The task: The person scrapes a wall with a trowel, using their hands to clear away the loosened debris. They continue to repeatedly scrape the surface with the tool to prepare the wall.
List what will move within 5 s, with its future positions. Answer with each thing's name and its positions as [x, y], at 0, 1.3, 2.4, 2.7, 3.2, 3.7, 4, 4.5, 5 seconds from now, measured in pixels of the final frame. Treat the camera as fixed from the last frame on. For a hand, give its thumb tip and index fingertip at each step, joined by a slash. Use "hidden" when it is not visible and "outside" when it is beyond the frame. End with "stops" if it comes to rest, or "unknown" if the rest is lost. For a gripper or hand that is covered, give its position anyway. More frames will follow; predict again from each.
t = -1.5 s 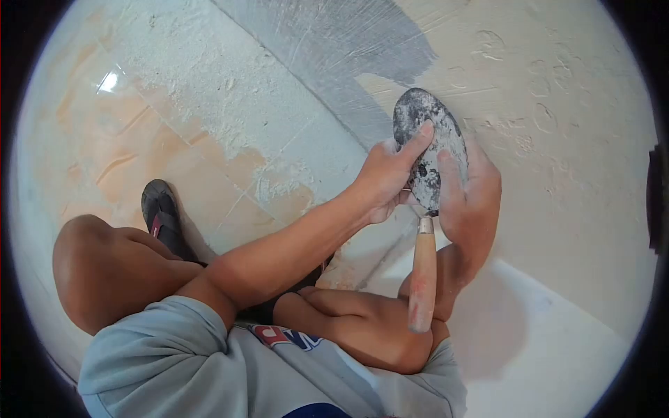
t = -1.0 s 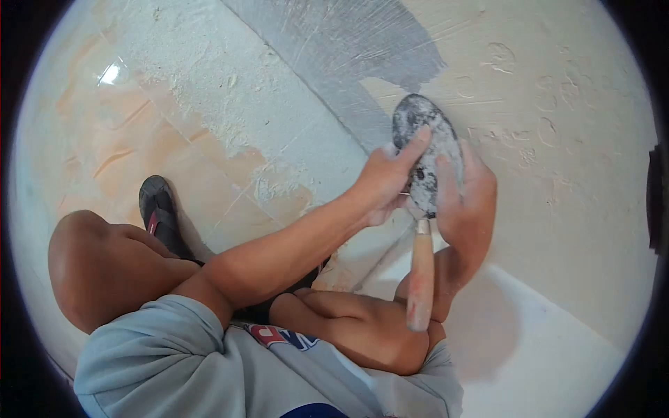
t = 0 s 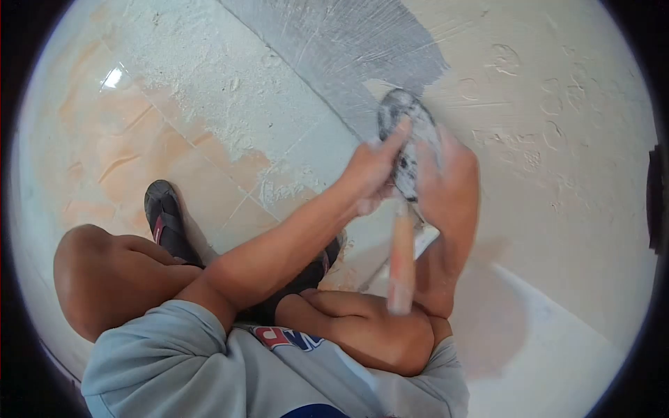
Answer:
metal trowel with wooden handle: [406, 192] [378, 171] [410, 200] [405, 198] [396, 189] [417, 203] [403, 193] [375, 174] [391, 188]
left hand: [406, 122]/[415, 148] [382, 113]/[392, 142] [412, 121]/[420, 151] [408, 119]/[420, 149] [402, 121]/[412, 129] [412, 123]/[427, 138] [397, 115]/[416, 128] [384, 105]/[405, 123] [392, 115]/[410, 132]
right hand: [424, 141]/[425, 140] [396, 129]/[398, 127] [437, 148]/[431, 143] [424, 148]/[423, 141] [415, 148]/[421, 122] [427, 149]/[428, 123] [421, 146]/[421, 122] [398, 126]/[402, 117] [416, 140]/[416, 132]

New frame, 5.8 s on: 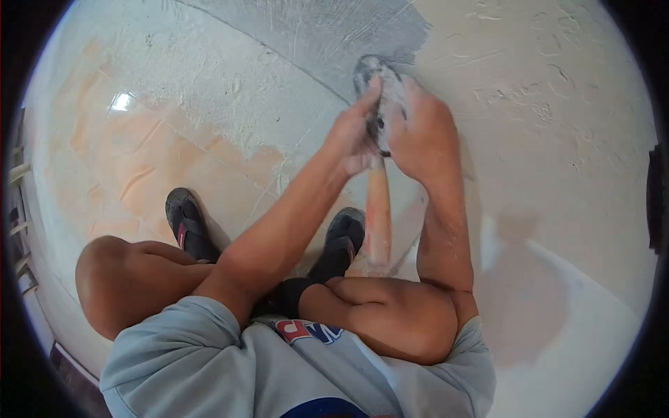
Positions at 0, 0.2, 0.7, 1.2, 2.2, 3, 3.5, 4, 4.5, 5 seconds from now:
metal trowel with wooden handle: [378, 154] [399, 166] [368, 156] [381, 161] [371, 153] [383, 157] [365, 148] [369, 150] [382, 158] [381, 158]
right hand: [395, 99]/[399, 90] [408, 109]/[410, 100] [389, 102]/[393, 97] [393, 104]/[398, 100] [385, 102]/[390, 96] [394, 106]/[396, 103] [380, 102]/[389, 102] [385, 105]/[393, 106] stops

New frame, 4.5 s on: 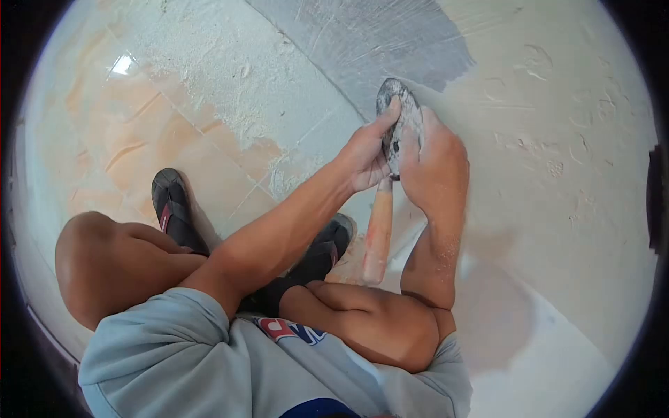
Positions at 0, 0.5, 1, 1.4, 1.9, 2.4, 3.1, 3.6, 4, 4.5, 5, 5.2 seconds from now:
metal trowel with wooden handle: [389, 177] [389, 176] [367, 161] [387, 208] [373, 215] [378, 185] [437, 198] [435, 225] stops
left hand: [392, 103]/[416, 122] [393, 100]/[422, 122] [378, 97]/[402, 120] [439, 124]/[404, 74] [457, 121]/[415, 71] [314, 108]/[300, 98] [442, 148]/[442, 139] [464, 150]/[466, 153] [474, 148]/[470, 162] [466, 138]/[472, 161] [455, 133]/[463, 156] [462, 139]/[470, 162]
right hand: [410, 127]/[414, 129] [408, 129]/[412, 128] [393, 126]/[399, 128] [401, 185]/[399, 183] [381, 196]/[381, 188] [378, 149]/[371, 141] [461, 170]/[460, 161] [471, 184]/[488, 141] [483, 173]/[495, 130] [480, 164]/[482, 122] [477, 160]/[479, 119] [480, 164]/[481, 126]

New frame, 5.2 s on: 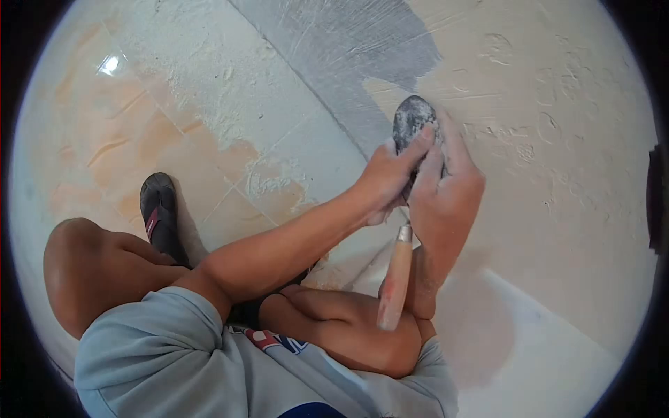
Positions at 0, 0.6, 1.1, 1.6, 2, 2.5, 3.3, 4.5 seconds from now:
metal trowel with wooden handle: [405, 209] [397, 198] [402, 201] [385, 187] [388, 187] [391, 195] [388, 190] [369, 173]
left hand: [424, 127]/[434, 150] [413, 118]/[424, 143] [417, 118]/[428, 139] [393, 109]/[410, 130] [394, 110]/[408, 135] [405, 114]/[415, 135] [396, 116]/[401, 135] [380, 106]/[389, 124]
right hand: [440, 144]/[440, 111] [428, 133]/[429, 99] [433, 136]/[432, 103] [409, 119]/[406, 93] [411, 117]/[412, 93] [419, 130]/[416, 104] [413, 122]/[407, 110] [389, 118]/[378, 117]

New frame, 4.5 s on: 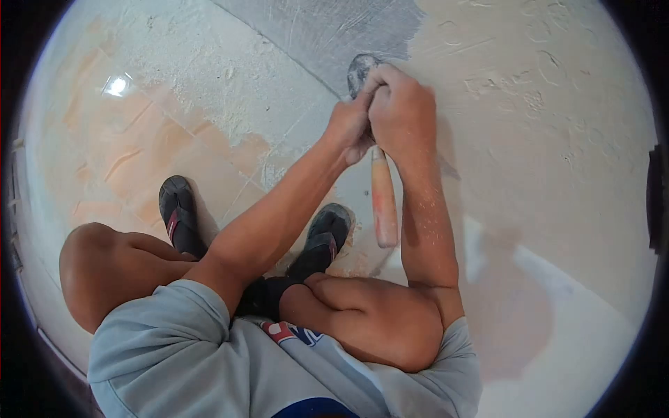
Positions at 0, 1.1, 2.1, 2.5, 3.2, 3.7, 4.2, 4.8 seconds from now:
metal trowel with wooden handle: [376, 148] [403, 171] [374, 149] [385, 160] [373, 152] [392, 158] [427, 180] [410, 179]
left hand: [379, 79]/[393, 97] [397, 88]/[407, 108] [377, 80]/[388, 100] [386, 83]/[397, 103] [383, 79]/[393, 100] [397, 78]/[408, 100] [433, 102]/[438, 114] [419, 95]/[432, 109]
right hand: [387, 89]/[376, 89] [417, 102]/[404, 103] [389, 88]/[376, 90] [398, 90]/[381, 89] [378, 89]/[376, 90] [408, 93]/[395, 92] [448, 110]/[441, 101] [434, 105]/[426, 94]

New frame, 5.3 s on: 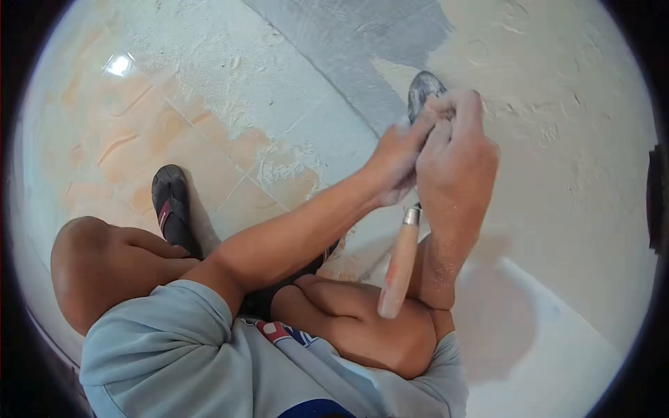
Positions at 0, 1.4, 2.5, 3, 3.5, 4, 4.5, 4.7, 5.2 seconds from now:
metal trowel with wooden handle: [416, 194] [421, 193] [389, 173] [378, 170] [393, 178] [386, 163] [379, 164] [389, 174] [364, 163]
left hand: [429, 107]/[444, 124] [425, 97]/[443, 120] [408, 107]/[420, 117] [392, 100]/[412, 117] [401, 96]/[419, 115] [391, 87]/[409, 108] [393, 97]/[408, 110] [396, 97]/[413, 115] [386, 107]/[395, 118]
right hand: [440, 120]/[444, 107] [440, 115]/[437, 110] [404, 105]/[403, 102] [389, 101]/[389, 101] [396, 110]/[397, 110] [393, 98]/[390, 97] [388, 100]/[385, 99] [401, 109]/[395, 108] [379, 107]/[381, 99]

